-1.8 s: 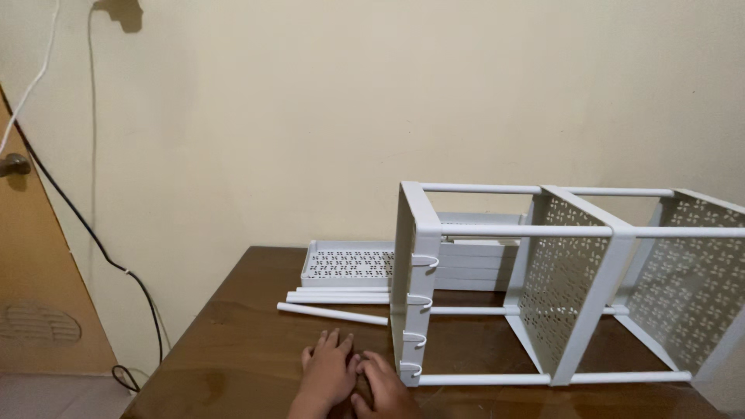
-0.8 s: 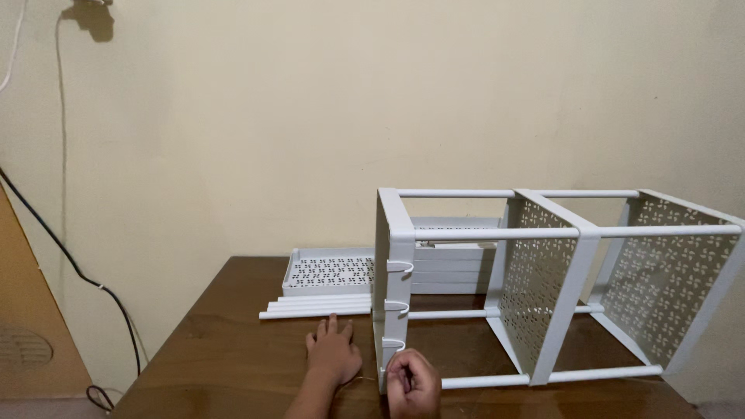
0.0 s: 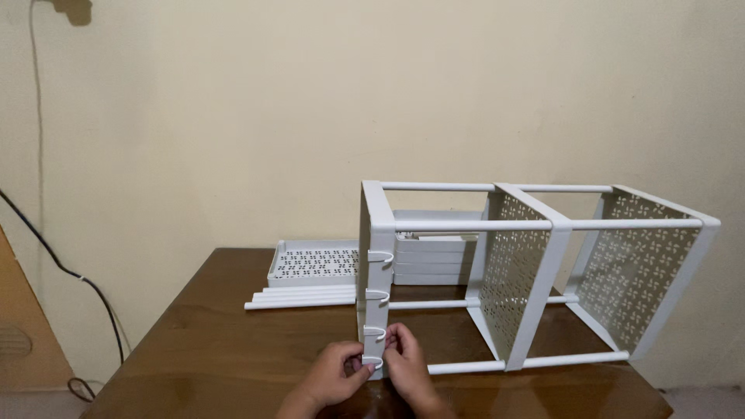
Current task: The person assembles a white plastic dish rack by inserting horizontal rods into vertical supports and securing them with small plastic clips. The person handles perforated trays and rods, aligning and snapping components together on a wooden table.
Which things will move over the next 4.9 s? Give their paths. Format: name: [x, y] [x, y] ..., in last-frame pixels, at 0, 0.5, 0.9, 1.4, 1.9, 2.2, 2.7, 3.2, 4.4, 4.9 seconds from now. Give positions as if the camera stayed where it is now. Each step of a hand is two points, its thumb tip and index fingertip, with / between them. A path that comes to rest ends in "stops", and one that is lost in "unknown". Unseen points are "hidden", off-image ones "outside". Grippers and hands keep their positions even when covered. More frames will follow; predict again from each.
right hand: [385, 349]/[383, 340] [387, 350]/[383, 343] [389, 351]/[386, 344] [385, 364]/[388, 353] [384, 364]/[386, 351] [384, 364]/[385, 350] [383, 364]/[386, 353] stops

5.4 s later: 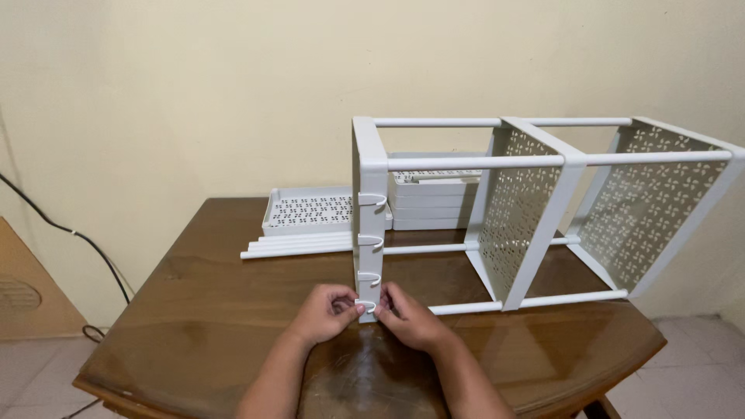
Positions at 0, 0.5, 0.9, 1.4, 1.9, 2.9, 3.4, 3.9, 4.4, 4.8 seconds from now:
small white plastic hook: [365, 305] [365, 305] [365, 305] [365, 303] [365, 307] [363, 306] [358, 307] [348, 310] stops
left hand: [363, 309]/[360, 308] [362, 310]/[360, 307] [362, 308]/[360, 308] [363, 307]/[360, 308] [362, 308]/[358, 308] [364, 311]/[357, 312] [360, 310]/[352, 310] [343, 303]/[349, 296] [349, 318]/[343, 315] [348, 315]/[343, 304]

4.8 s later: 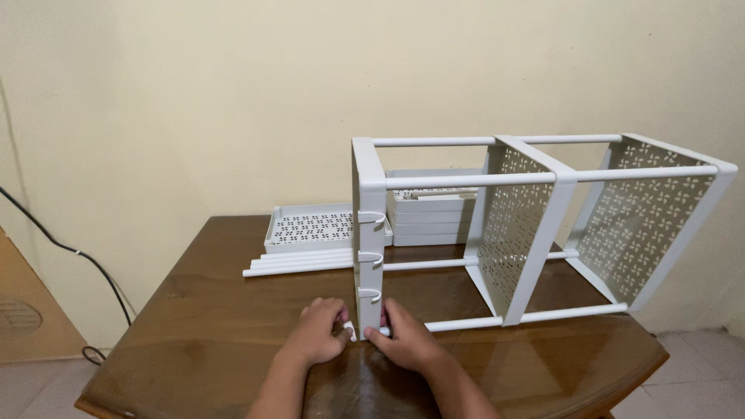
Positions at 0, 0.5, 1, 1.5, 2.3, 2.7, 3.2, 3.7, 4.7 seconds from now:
small white plastic hook: [369, 294] [369, 294] [369, 295] [367, 295] [364, 294] [354, 295] [340, 312] [343, 332] [341, 337]
left hand: [347, 334]/[343, 323] [351, 297]/[354, 283] [368, 298]/[368, 290] [364, 297]/[364, 288] [361, 296]/[361, 289] [353, 294]/[355, 289] [337, 312]/[343, 308] [338, 332]/[336, 326] [345, 302]/[339, 301]
right hand: [367, 332]/[377, 314] [381, 307]/[384, 304] [385, 300]/[382, 306] [382, 295]/[380, 305] [377, 297]/[379, 308] [367, 303]/[387, 313] [363, 313]/[385, 319] stops

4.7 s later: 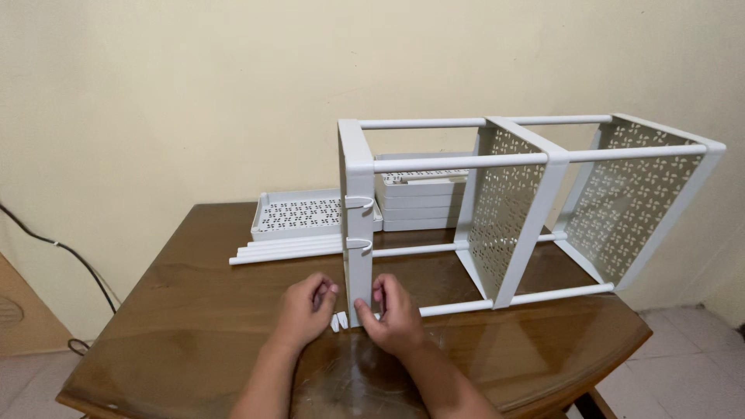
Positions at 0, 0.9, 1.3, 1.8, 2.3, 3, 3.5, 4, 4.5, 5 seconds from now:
small white plastic hook: [359, 244] [355, 252] [351, 253] [348, 249] [334, 254] [321, 309] [322, 329] stops
left hand: [335, 290]/[329, 290] [351, 250]/[353, 243] [348, 247]/[356, 245] [343, 244]/[351, 241] [334, 251]/[340, 248] [322, 297]/[314, 297] [328, 318]/[314, 319] [317, 297]/[312, 299] [332, 220]/[341, 211] [344, 209]/[352, 207]
right hand: [358, 303]/[374, 291] [371, 265]/[373, 246] [365, 246]/[364, 223] [361, 248]/[362, 221] [348, 257]/[362, 223] [345, 291]/[367, 256] [344, 292]/[366, 258] [344, 292]/[364, 260] [378, 218]/[376, 198] [365, 207]/[359, 188]

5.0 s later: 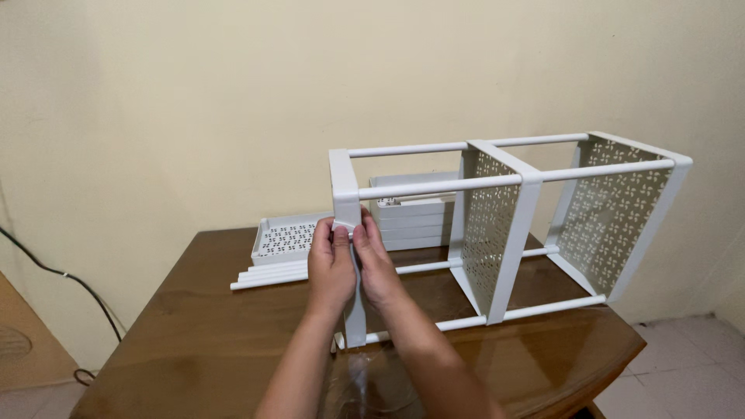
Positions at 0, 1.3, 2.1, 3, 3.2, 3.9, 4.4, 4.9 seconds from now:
white plastic three-tier rack: [491, 234] [494, 237] [503, 234] [502, 234] [497, 236] [504, 236] stops
small white plastic hook: [341, 341] [341, 341] [341, 341] [341, 341] hidden hidden hidden [283, 324]
small white plastic hook: [345, 229] [333, 254] [315, 347] hidden hidden hidden hidden hidden
left hand: [342, 227]/[350, 226] [331, 254]/[337, 237] [311, 337]/[309, 335] [344, 360]/[336, 315] [350, 356]/[350, 325] [310, 341]/[317, 321] [279, 330]/[286, 311] [289, 331]/[291, 307]
right hand: [362, 225]/[356, 207] [339, 263]/[358, 231] [346, 315]/[367, 277] [343, 315]/[364, 278] [342, 315]/[365, 278] [347, 317]/[367, 280] [347, 317]/[364, 280] [368, 332]/[376, 290]

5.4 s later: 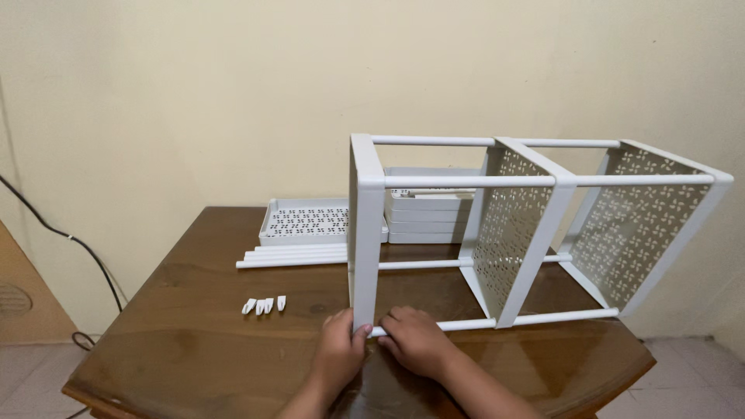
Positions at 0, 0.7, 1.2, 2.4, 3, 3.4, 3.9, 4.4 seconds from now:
right hand: [381, 341]/[386, 331] [375, 342]/[380, 334] [372, 349]/[378, 349] [366, 345]/[379, 352] [376, 347]/[383, 341] [367, 345]/[381, 342] [367, 337]/[384, 348] [364, 348]/[372, 339]

